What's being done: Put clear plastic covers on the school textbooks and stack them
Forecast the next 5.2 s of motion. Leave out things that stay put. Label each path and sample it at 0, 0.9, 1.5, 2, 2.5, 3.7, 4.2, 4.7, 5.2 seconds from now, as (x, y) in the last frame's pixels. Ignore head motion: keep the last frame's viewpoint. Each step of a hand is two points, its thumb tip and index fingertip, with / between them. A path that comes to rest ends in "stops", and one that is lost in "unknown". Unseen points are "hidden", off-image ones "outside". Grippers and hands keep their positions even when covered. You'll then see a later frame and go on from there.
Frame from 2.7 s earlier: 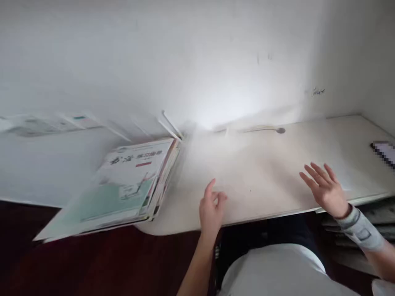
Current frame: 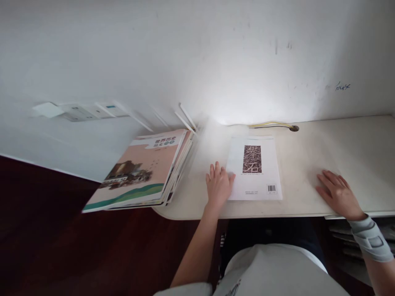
white and green calligraphy textbook: (254, 168) (261, 163) (263, 167) (263, 168) stops
clear plastic book cover: (289, 166) (289, 166) (289, 166) (289, 166) (298, 167) stops
left hand: (233, 175)/(226, 169) (293, 182)/(304, 170) (305, 189)/(307, 178) (307, 189)/(307, 178) (318, 196)/(313, 177) (306, 160)/(306, 156) (302, 143)/(306, 137) (301, 137)/(300, 136) (304, 140)/(300, 138)
right hand: (319, 187)/(318, 176) (317, 186)/(326, 171) (315, 186)/(321, 175) (325, 182)/(320, 179) (326, 182)/(323, 186) (316, 190)/(316, 177) stops

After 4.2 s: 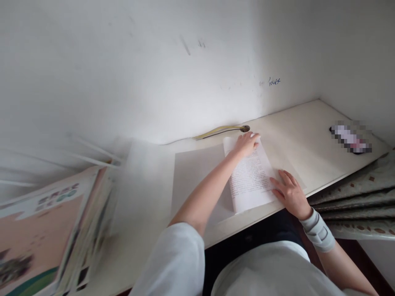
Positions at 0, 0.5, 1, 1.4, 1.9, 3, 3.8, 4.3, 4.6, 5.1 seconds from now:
white and green calligraphy textbook: (227, 178) (228, 182) (229, 179) (229, 180) (227, 180) (231, 182) (237, 179) (238, 179) (238, 179) (240, 181)
left hand: (256, 143)/(259, 135) (254, 137)/(253, 136) (257, 139)/(254, 138) (258, 137)/(252, 135) (252, 211)/(256, 189) (255, 204)/(265, 196) (254, 201)/(264, 190) (262, 201)/(268, 191) (264, 201)/(269, 193) (275, 200)/(279, 194)
right hand: (275, 189)/(270, 180) (275, 188)/(271, 178) (275, 190)/(272, 178) (269, 194)/(266, 182) (275, 195)/(275, 177) (285, 190)/(284, 174) (283, 187)/(281, 174) (277, 193)/(280, 175) (277, 194)/(281, 174) (280, 199)/(286, 177)

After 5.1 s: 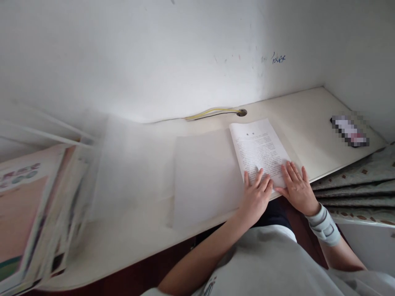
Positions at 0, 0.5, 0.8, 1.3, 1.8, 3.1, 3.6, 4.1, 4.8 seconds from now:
white and green calligraphy textbook: (235, 169) (237, 169) (237, 167) (242, 166) (247, 166) (249, 167) (248, 166) (245, 170) (243, 169)
left hand: (269, 189)/(273, 184) (272, 190)/(277, 184) (263, 188)/(272, 175) (265, 190)/(270, 182) (217, 174)/(210, 157) unknown
right hand: (275, 189)/(282, 167) (276, 189)/(280, 169) (280, 172)/(281, 158) (272, 161)/(274, 147) (276, 160)/(278, 147) (262, 173)/(256, 163) (263, 173)/(257, 163) (255, 168)/(247, 157) (251, 170)/(246, 157)

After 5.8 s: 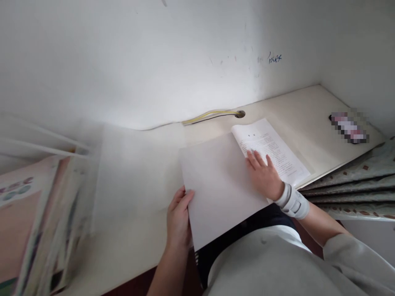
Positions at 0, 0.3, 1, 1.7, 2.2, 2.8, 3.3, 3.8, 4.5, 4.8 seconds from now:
white and green calligraphy textbook: (243, 174) (241, 174) (260, 165) (260, 161) (263, 160) (266, 161) (267, 161) (266, 160) (256, 163) (258, 164)
clear plastic book cover: (252, 166) (252, 166) (252, 166) (252, 166) (252, 166) (252, 166) (261, 165) (276, 162) (243, 169) (243, 169)
left hand: (194, 192)/(192, 187) (190, 194)/(187, 189) (248, 135)/(242, 115) (238, 184)/(228, 170) (240, 184)/(229, 169) (237, 186)/(229, 172) (256, 192)/(249, 175) (279, 195)/(275, 190) (223, 205)/(209, 190) (210, 208)/(206, 196)
right hand: (252, 170)/(245, 160) (249, 173)/(242, 163) (265, 164)/(258, 154) (282, 156)/(281, 152) (283, 157)/(284, 153) (289, 157)/(288, 152) (291, 156)/(289, 150) (308, 159)/(305, 152) (249, 193)/(235, 180) (253, 196)/(235, 191)

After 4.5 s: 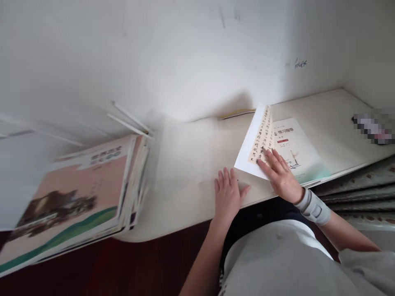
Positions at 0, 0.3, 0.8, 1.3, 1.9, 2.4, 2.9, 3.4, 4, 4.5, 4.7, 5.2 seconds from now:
white and green calligraphy textbook: (279, 150) (280, 152) (274, 154) (279, 152) (273, 156) (272, 156) (279, 157) (272, 156) (270, 156) (270, 155) (269, 155) (265, 156)
clear plastic book cover: (265, 156) (265, 156) (261, 157) (265, 156) (257, 160) (261, 158) (264, 159) (259, 159) stops
left hand: (247, 185)/(236, 171) (236, 186)/(233, 177) (228, 183)/(234, 186) (236, 182)/(233, 173) (227, 183)/(231, 175) (246, 190)/(243, 179) (246, 191)/(244, 179) (241, 195)/(239, 182) (231, 196)/(233, 186) (229, 195)/(232, 184) (231, 193)/(233, 184) (265, 195)/(267, 183)
right hand: (272, 176)/(260, 161) (273, 179)/(259, 174) (266, 184)/(252, 181) (274, 181)/(262, 177) (264, 187)/(251, 183) (249, 137)/(248, 127) (247, 132)/(245, 127) (244, 125)/(241, 124) (252, 205)/(243, 191) (245, 197)/(238, 191) (239, 197)/(234, 191) (252, 124)/(252, 117)

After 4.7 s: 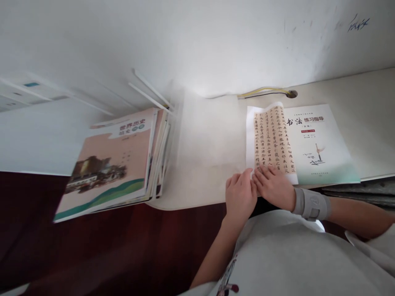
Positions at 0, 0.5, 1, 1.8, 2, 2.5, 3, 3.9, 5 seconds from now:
white and green calligraphy textbook: (294, 146) (290, 146) (288, 148) (288, 147) (288, 147) (287, 149) (287, 149) (284, 150) (282, 152)
clear plastic book cover: (281, 147) (281, 147) (280, 149) (274, 151) (275, 151) stops
left hand: (249, 180)/(252, 171) (287, 188)/(290, 176) (271, 179)/(276, 164) (242, 191)/(224, 173) (242, 191)/(224, 173) (252, 192)/(231, 171) (275, 181)/(281, 167) (276, 186)/(282, 171) (234, 175)/(218, 157)
right hand: (257, 185)/(251, 177) (280, 107)/(279, 98) (271, 117)/(274, 102) (266, 203)/(242, 185) (267, 201)/(242, 187) (267, 146)/(259, 141) (266, 114)/(268, 105) (260, 124)/(261, 106) (258, 126)/(256, 108)

